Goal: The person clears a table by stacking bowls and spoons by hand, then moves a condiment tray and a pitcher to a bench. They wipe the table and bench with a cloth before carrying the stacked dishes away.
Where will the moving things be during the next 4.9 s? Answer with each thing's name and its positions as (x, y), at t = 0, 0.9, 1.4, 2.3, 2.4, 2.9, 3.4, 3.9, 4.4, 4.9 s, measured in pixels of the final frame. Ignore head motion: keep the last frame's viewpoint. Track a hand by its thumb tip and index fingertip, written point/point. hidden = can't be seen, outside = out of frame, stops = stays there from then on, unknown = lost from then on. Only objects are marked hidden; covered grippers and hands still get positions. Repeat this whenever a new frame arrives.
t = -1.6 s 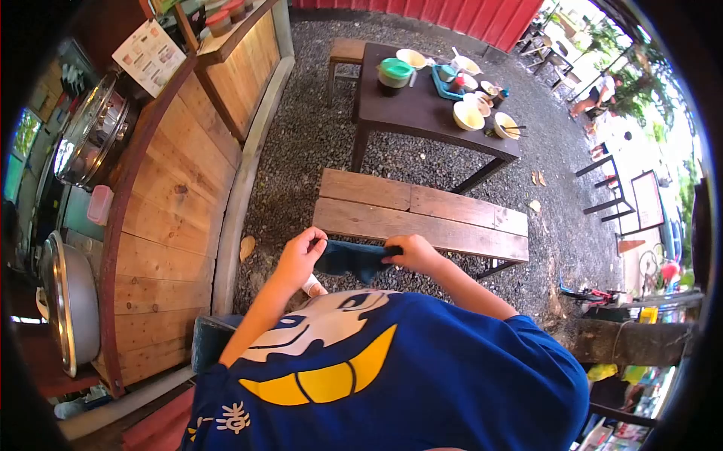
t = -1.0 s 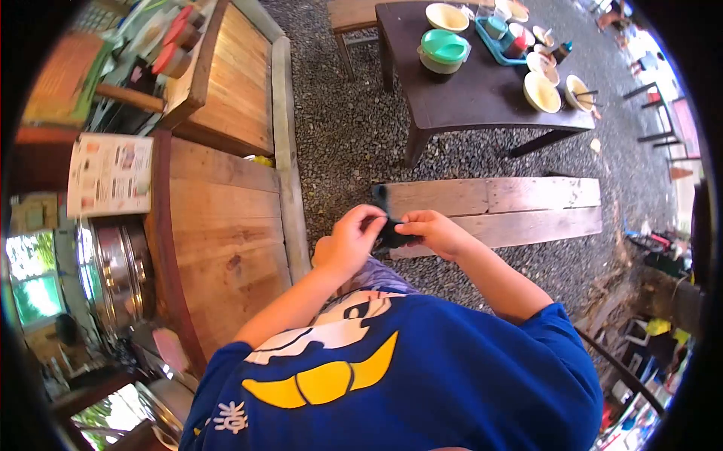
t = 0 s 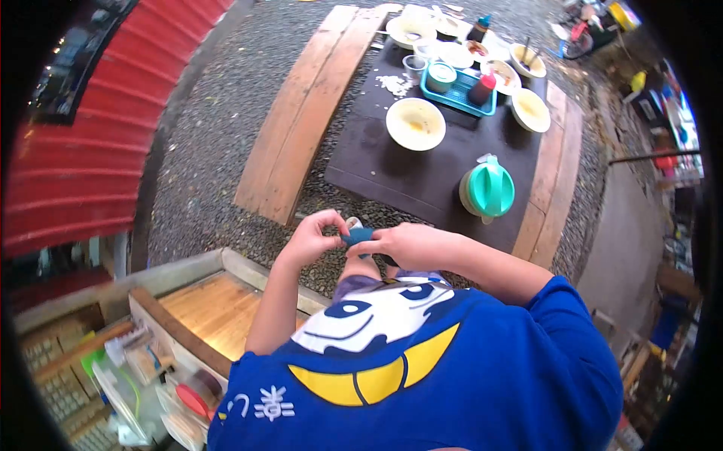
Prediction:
dark teal cloth: (359, 237) (355, 152) (394, 152) (368, 92) (369, 93) (350, 119) (318, 78) (348, 57) (315, 106) (346, 57)
large cream bowl: (416, 124) (416, 124) (419, 123) (541, 105) (538, 106) (535, 111) (539, 128) (472, 95) (427, 125) (428, 123)
large cream bowl: (530, 109) (530, 109) (530, 109) (530, 109) (529, 123) (527, 128) (518, 133) (440, 93) hidden hidden
left hand: (343, 243)/(344, 233) (350, 146)/(356, 140) (399, 119)/(392, 144) (377, 65)/(378, 71) (377, 65)/(378, 72) (358, 88)/(358, 95) (337, 59)/(340, 59) (366, 47)/(366, 49) (335, 87)/(336, 94) (364, 32)/(358, 44)
right hand: (396, 263)/(360, 254) (514, 121)/(511, 122) (443, 123)/(443, 128) (556, 124)/(554, 118) (553, 124)/(551, 118) (548, 128)/(547, 121) (558, 147)/(558, 134) (497, 119)/(500, 107) (454, 125)/(451, 113) (435, 31)/(442, 28)

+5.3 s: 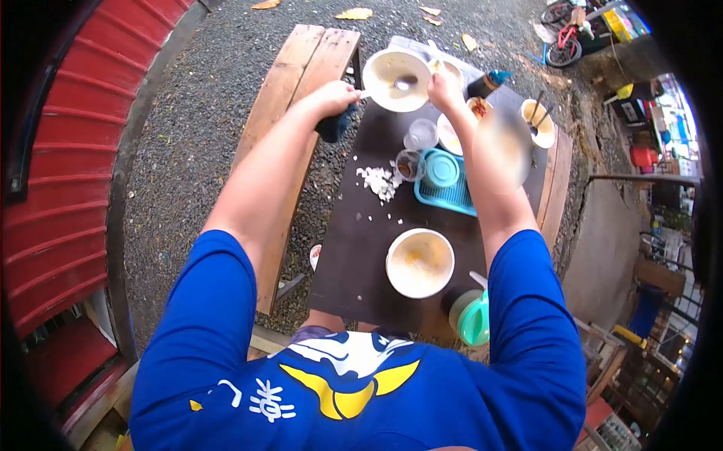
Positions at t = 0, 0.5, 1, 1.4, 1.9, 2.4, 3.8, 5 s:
dark teal cloth: (334, 124) (324, 324) (366, 331) (384, 335) (377, 338) (339, 378) (341, 302) (375, 306)
large cream bowl: (398, 80) (437, 260) (420, 264) (420, 264) (420, 264) (420, 264) hidden hidden
large cream bowl: (538, 123) (538, 123) (538, 123) (537, 124) (560, 144) (472, 278) (435, 272) (437, 274)
metal spoon: (387, 88) (400, 266) (414, 284) (423, 276) (419, 277) (432, 322) (429, 279) (483, 257)
metal spoon and fork: (538, 117) (538, 117) (538, 117) (538, 117) (557, 134) (445, 274) (414, 279) (466, 258)
white shallow bowl with blue pattern: (507, 154) (507, 154) (507, 154) (507, 154) (507, 154) (507, 154) (486, 243) (485, 244)
left hand: (362, 94)/(355, 105) (359, 278)/(347, 296) (382, 297)/(373, 311) (389, 300)/(384, 318) (386, 301)/(378, 319) (367, 340)/(349, 352) (386, 278)/(363, 278) (403, 249)/(404, 255)
right hand: (431, 80)/(433, 83) (475, 240)/(474, 242) (481, 237)/(483, 233) (544, 136)/(539, 141) (565, 154)/(564, 158) (502, 268)/(502, 244) (512, 246)/(512, 236) (474, 251)/(452, 256)

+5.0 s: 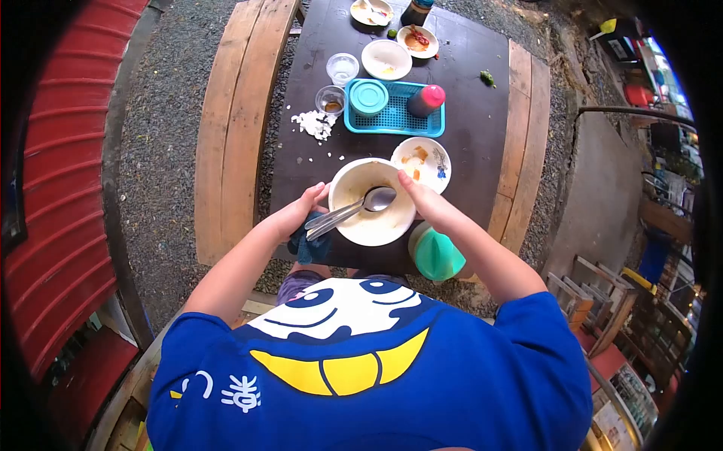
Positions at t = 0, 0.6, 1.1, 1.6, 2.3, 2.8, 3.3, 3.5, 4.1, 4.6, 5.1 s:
dark teal cloth: (310, 241) (369, 207) (329, 196) (305, 188) (364, 205) (353, 253) (345, 248) (336, 243) (340, 240) (344, 238) (366, 235)
large cream bowl: (372, 202) (431, 173) stops
metal spoon: (355, 209) (355, 209) (355, 209) (355, 209) (420, 186) (395, 196) (397, 192) (398, 191) (388, 191) (398, 185) (409, 188)
metal spoon and fork: (340, 215) (340, 215) (340, 215) (340, 215) (413, 189) (389, 196) (392, 195) (392, 196) (393, 192) (393, 189) hidden
small metal spoon: (367, 7) (367, 7) (367, 7) (367, 7) (367, 7) (367, 7) (367, 7) outside (381, 10) (450, 74) (410, 184)
small dish with red sauce: (417, 42) (417, 42) (417, 42) (418, 42) (485, 148) (448, 175) (429, 167) stops
left hand: (322, 179)/(338, 188) (401, 151)/(407, 169) (361, 157)/(361, 165) (329, 148)/(329, 154) (412, 206)/(390, 214) (390, 226)/(377, 239) (380, 222)/(371, 233) (374, 221)/(364, 231) (363, 220)/(359, 226) (380, 213)/(373, 224) (407, 202)/(404, 218)
right hand: (404, 171)/(392, 182) (462, 142)/(448, 158) (444, 59)/(442, 72) (430, 53)/(428, 61) (506, 160)/(505, 168) (471, 182)/(473, 187) (397, 19)/(407, 25) outside outside (440, 62)/(438, 64) (429, 197)/(420, 193)

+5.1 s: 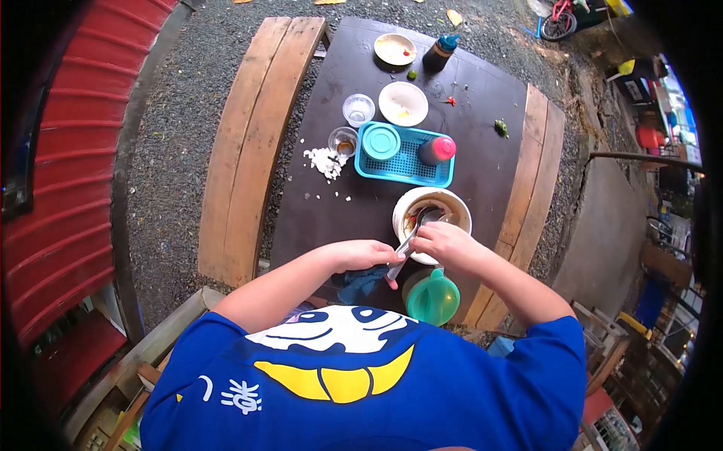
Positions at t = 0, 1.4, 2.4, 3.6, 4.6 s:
dark teal cloth: (361, 283) (362, 291) (369, 281) (368, 280) (315, 297)
metal spoon: (408, 240) (406, 241) (422, 244) (418, 242) hidden
small metal spoon: (410, 237) (419, 236) (431, 239) (423, 245) hidden
small cream dish: (394, 48) (428, 70) (432, 226) (432, 226) hidden
small white bowl: (403, 104) (403, 104) (403, 104) (509, 235) (406, 258)
left hand: (404, 257)/(399, 270) (393, 262)/(384, 272) (407, 267)/(399, 277) (402, 270)/(393, 274) (333, 268)/(351, 254)
right hand: (425, 253)/(418, 248) (447, 55)/(450, 54) (478, 138)/(479, 135) (527, 243)/(521, 236) (431, 268)/(425, 257)

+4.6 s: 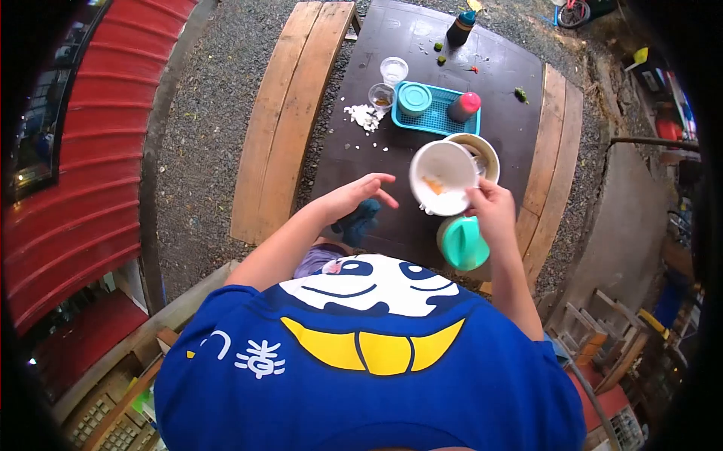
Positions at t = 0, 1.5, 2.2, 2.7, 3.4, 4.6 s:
dark teal cloth: (357, 221) (347, 176) (412, 168) (524, 134) (506, 135) (506, 135)
small white bowl: (444, 177) (475, 169) stops
clear plastic cup: (393, 70) (393, 70) (393, 70) (394, 68) (435, 51) (397, 41)
green pepper scrap: (521, 96) (521, 96) (521, 96) (521, 96) (491, 57) hidden
left hand: (379, 177)/(392, 182) (349, 169)/(365, 141) (354, 94)/(369, 66) (383, 82)/(403, 61) (431, 64)/(434, 47) (396, 51)/(395, 38)
right hand: (467, 187)/(461, 179) (405, 174)/(438, 151) (453, 174)/(436, 154) (525, 127)/(528, 129) (487, 62)/(489, 54) (440, 46)/(437, 40)

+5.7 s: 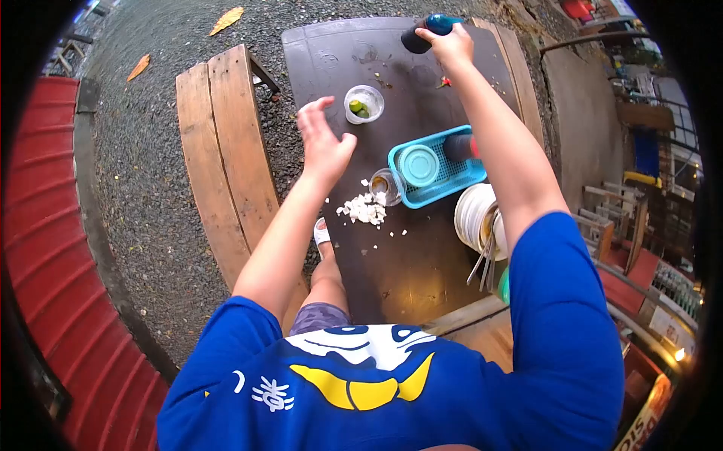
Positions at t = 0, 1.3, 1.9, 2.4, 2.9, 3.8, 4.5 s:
dark teal cloth: (502, 146) (502, 146) (502, 146) (502, 146) (502, 146) (498, 143) (522, 98)
clear plastic cup: (364, 104) (364, 104) (364, 104) (364, 104) (355, 106) (397, 185) (272, 243)
clear plastic cup with brown residue: (385, 186) (385, 186) (385, 186) (385, 186) (385, 186) (382, 188) (271, 254)
dark sauce bottle with blue cap: (427, 34) (473, 129) (238, 179) (238, 245) stops
blue condiment tray: (437, 167) (458, 133) (239, 182) (240, 246) (244, 246) (241, 252) (241, 252)
small green lime: (356, 106) (356, 106) (356, 106) (356, 106) (369, 134) (391, 186) (271, 243)
squeezed green lime: (363, 113) (363, 113) (363, 113) hidden hidden hidden (280, 244)
left hand: (349, 133)/(335, 101) (441, 104)/(443, 95) (199, 171)/(194, 145) (222, 253)/(216, 247) (224, 252)/(216, 247) (387, 204)/(380, 159) (286, 248)/(267, 232)
right hand: (417, 32)/(443, 29) (518, 272)/(523, 254) (458, 232)/(461, 214) (387, 160)/(396, 131) (347, 116)/(349, 81) (497, 147)/(511, 125) (523, 94)/(521, 93)

